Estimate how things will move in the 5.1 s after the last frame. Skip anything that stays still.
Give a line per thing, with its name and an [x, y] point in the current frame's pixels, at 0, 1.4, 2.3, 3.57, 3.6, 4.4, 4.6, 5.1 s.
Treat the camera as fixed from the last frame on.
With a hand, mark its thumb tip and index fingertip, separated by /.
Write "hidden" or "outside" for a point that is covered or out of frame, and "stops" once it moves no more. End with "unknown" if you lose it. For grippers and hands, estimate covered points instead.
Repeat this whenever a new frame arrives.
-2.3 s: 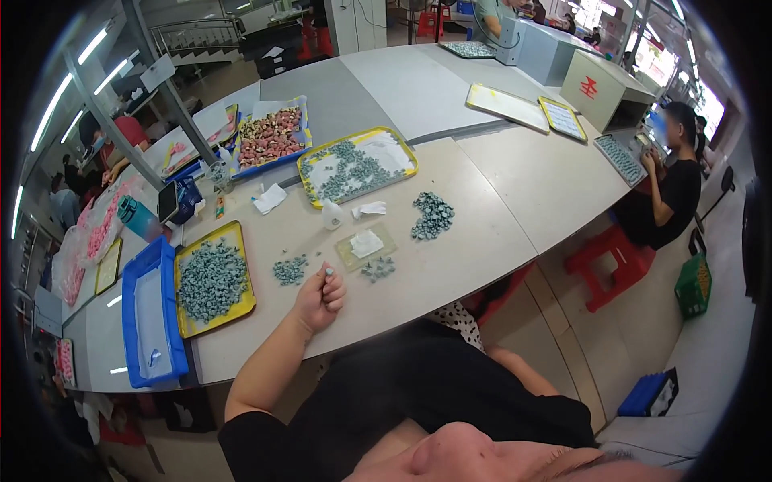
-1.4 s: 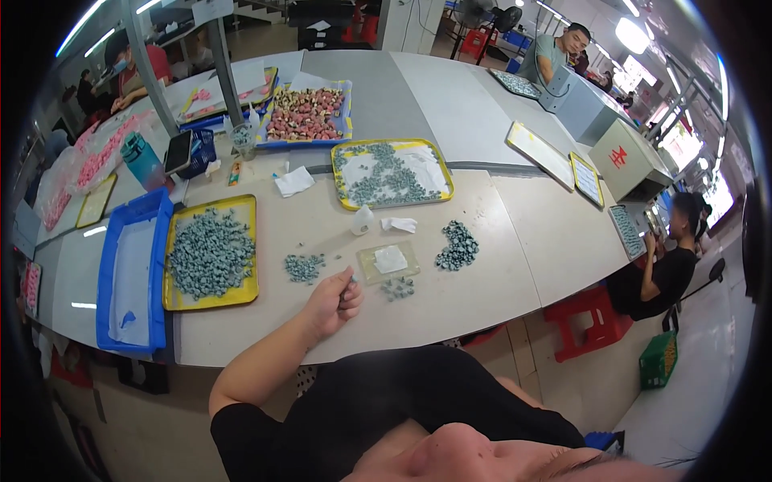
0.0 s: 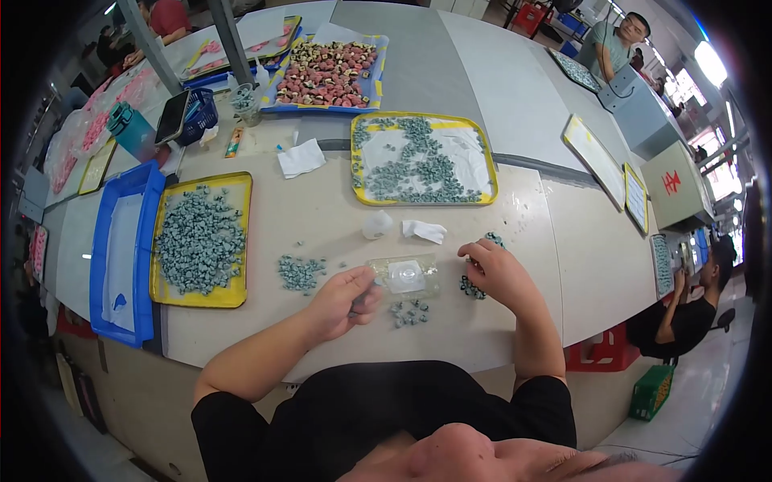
tiny teal and black plastic part: hidden [427, 245] [376, 261] hidden hidden hidden hidden hidden
tiny teal and black plastic part: hidden hidden [401, 237] [419, 233] [419, 233] [392, 238] [386, 239] [376, 248]
left hand: [370, 269]/[368, 288] [387, 247]/[387, 262] [370, 257]/[369, 266] [377, 243]/[383, 244] [376, 242]/[382, 244] [370, 245]/[375, 246] [367, 246]/[373, 248] [360, 252]/[364, 254]
right hand: [475, 266]/[469, 261] [434, 249]/[428, 239] [386, 267]/[383, 250] [426, 247]/[423, 238] [427, 247]/[423, 238] [408, 250]/[401, 241] [402, 253]/[396, 245] [390, 261]/[385, 253]

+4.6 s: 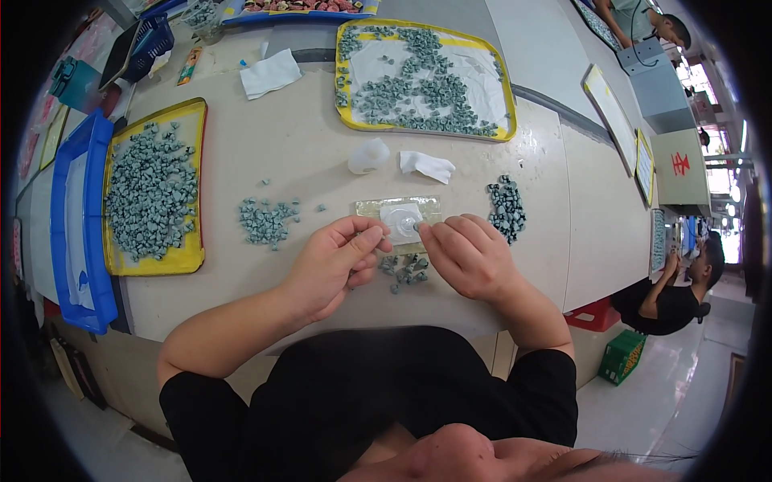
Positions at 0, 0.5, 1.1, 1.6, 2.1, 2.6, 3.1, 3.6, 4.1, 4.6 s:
tiny teal and black plastic part: [417, 225] [398, 248] [379, 277] [441, 242] [486, 232] [443, 266] [407, 274] [387, 282] [402, 294] hidden
left hand: [374, 230]/[383, 231] [360, 243]/[367, 243] [365, 253]/[366, 284] [356, 237]/[354, 275] [355, 198]/[364, 236] [402, 231]/[394, 278] [394, 243]/[382, 292] [373, 255]/[375, 294] [392, 277]/[380, 296] [409, 261]/[384, 288]
right hand: [439, 244]/[430, 230] [417, 261]/[411, 250] [397, 280]/[399, 274] [445, 252]/[451, 254] [485, 231]/[491, 240] [446, 271]/[454, 264] [420, 279]/[423, 274] [401, 285]/[400, 278] [403, 291]/[410, 290] [487, 264]/[526, 194]

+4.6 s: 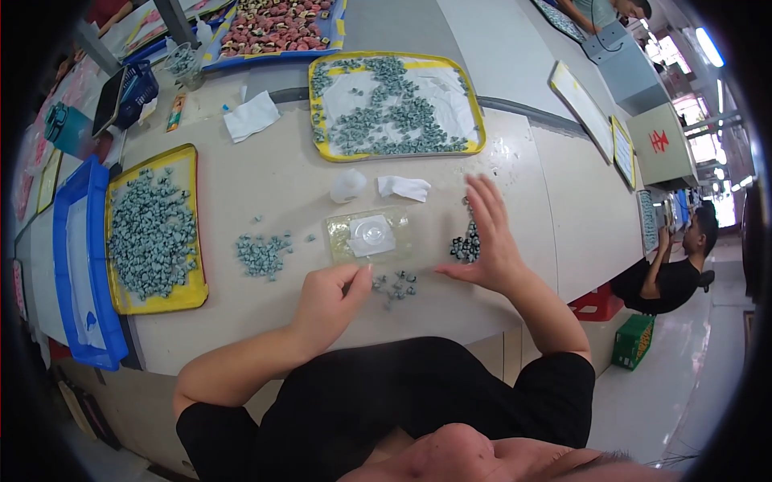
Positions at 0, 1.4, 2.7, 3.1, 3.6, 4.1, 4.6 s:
small crumpled white tissue: [404, 188] [404, 188] [404, 188] [385, 183] [358, 174] [353, 178] [353, 178]
handful of small teal plastic parts: hidden [404, 341] [383, 344] [389, 404] [409, 453] hidden hidden
left hand: [370, 270]/[355, 294] [404, 288]/[415, 302] [390, 308]/[408, 310] [401, 366]/[421, 360] [431, 422]/[448, 406] [406, 378]/[417, 355] [339, 317]/[352, 338]
right hand: [442, 267]/[460, 205] [558, 193]/[560, 192] [583, 301]/[584, 298] [477, 254]/[473, 244] [457, 270]/[449, 263] [526, 209]/[514, 194] [492, 204]/[485, 195]

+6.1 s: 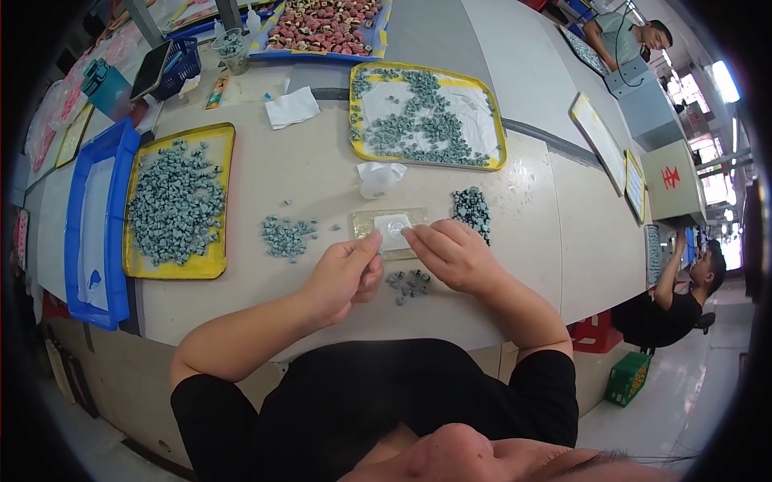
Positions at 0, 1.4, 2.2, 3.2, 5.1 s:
small white plastic glue bottle: [375, 183] [375, 183] [375, 183] [375, 183] [431, 188]
tiny teal and black plastic part: [404, 230] [396, 248] [397, 263] [379, 245] hidden
left hand: [374, 231]/[369, 267] [384, 245]/[382, 269] [386, 264]/[387, 283] [377, 247]/[374, 267] unknown
right hand: [429, 253]/[413, 231] [406, 256]/[407, 247] [402, 272]/[403, 266] [396, 250]/[392, 240] [463, 221]/[458, 222]

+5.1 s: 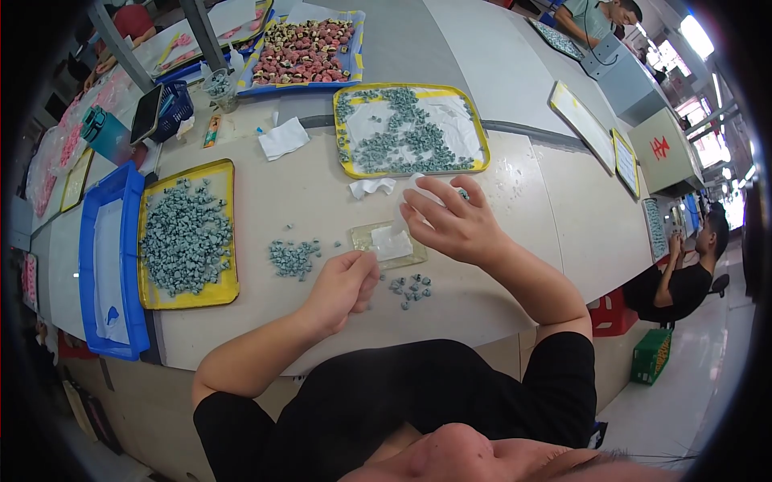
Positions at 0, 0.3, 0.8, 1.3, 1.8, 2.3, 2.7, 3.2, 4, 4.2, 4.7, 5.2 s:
small white plastic glue bottle: [416, 196] [417, 197] [383, 183] [357, 193] [351, 190] stops
handful of small teal plastic parts: hidden hidden [375, 277] [369, 262] [364, 249] [360, 238] [362, 251] hidden hidden hidden hidden hidden
tiny teal and black plastic part: hidden hidden hidden hidden hidden hidden hidden [407, 217] [385, 224] [380, 230] [369, 246] [364, 251]
right hand: [422, 215]/[415, 215] [421, 214]/[417, 215] [405, 204]/[408, 172] [395, 209]/[393, 170] [461, 217]/[454, 214] [445, 213]/[439, 207] [421, 220]/[418, 212] [415, 227]/[412, 217] [394, 229]/[393, 222] [386, 236]/[387, 231] [380, 257]/[376, 246] [373, 261]/[368, 251]

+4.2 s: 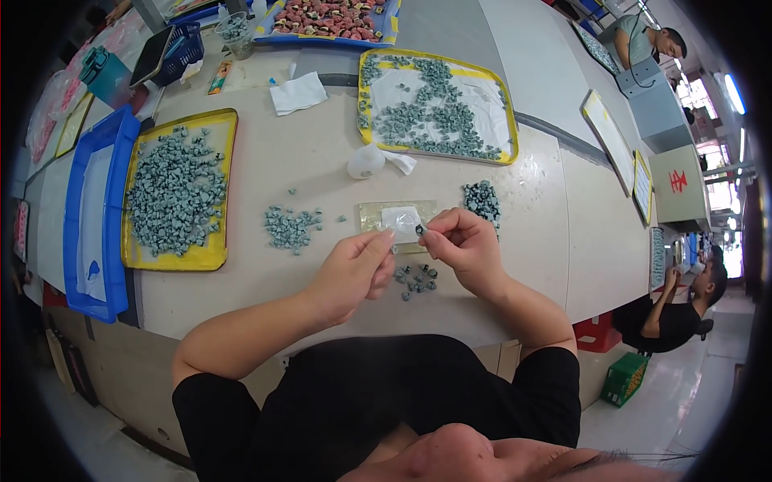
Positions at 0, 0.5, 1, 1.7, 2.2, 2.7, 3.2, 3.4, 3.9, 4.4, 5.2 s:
handful of small teal plastic parts: hidden hidden hidden hidden hidden hidden hidden hidden [392, 263] [375, 244] hidden
tiny teal and black plastic part: [420, 230] [404, 251] [396, 257] [408, 262] [409, 256] hidden hidden hidden hidden hidden hidden
tiny teal and black plastic part: hidden hidden hidden hidden hidden hidden [462, 218] [455, 219] [450, 209] [428, 218] [410, 227]
left hand: [387, 230]/[382, 262] [394, 235]/[380, 270] [386, 242]/[384, 274] [402, 259]/[389, 277] [398, 247]/[390, 274] [411, 254]/[396, 279] [403, 242]/[410, 236] [405, 233]/[414, 240] [397, 224]/[410, 223] [379, 228]/[386, 219] [337, 240]/[355, 225]
right hand: [426, 239]/[429, 233] [415, 268]/[416, 255] [406, 271]/[404, 260] [413, 272]/[413, 262] [414, 266]/[415, 255] [467, 220]/[464, 209] [466, 225]/[465, 214] [466, 226]/[463, 214] [468, 228]/[457, 211] [449, 237]/[437, 216] [419, 237]/[419, 233]

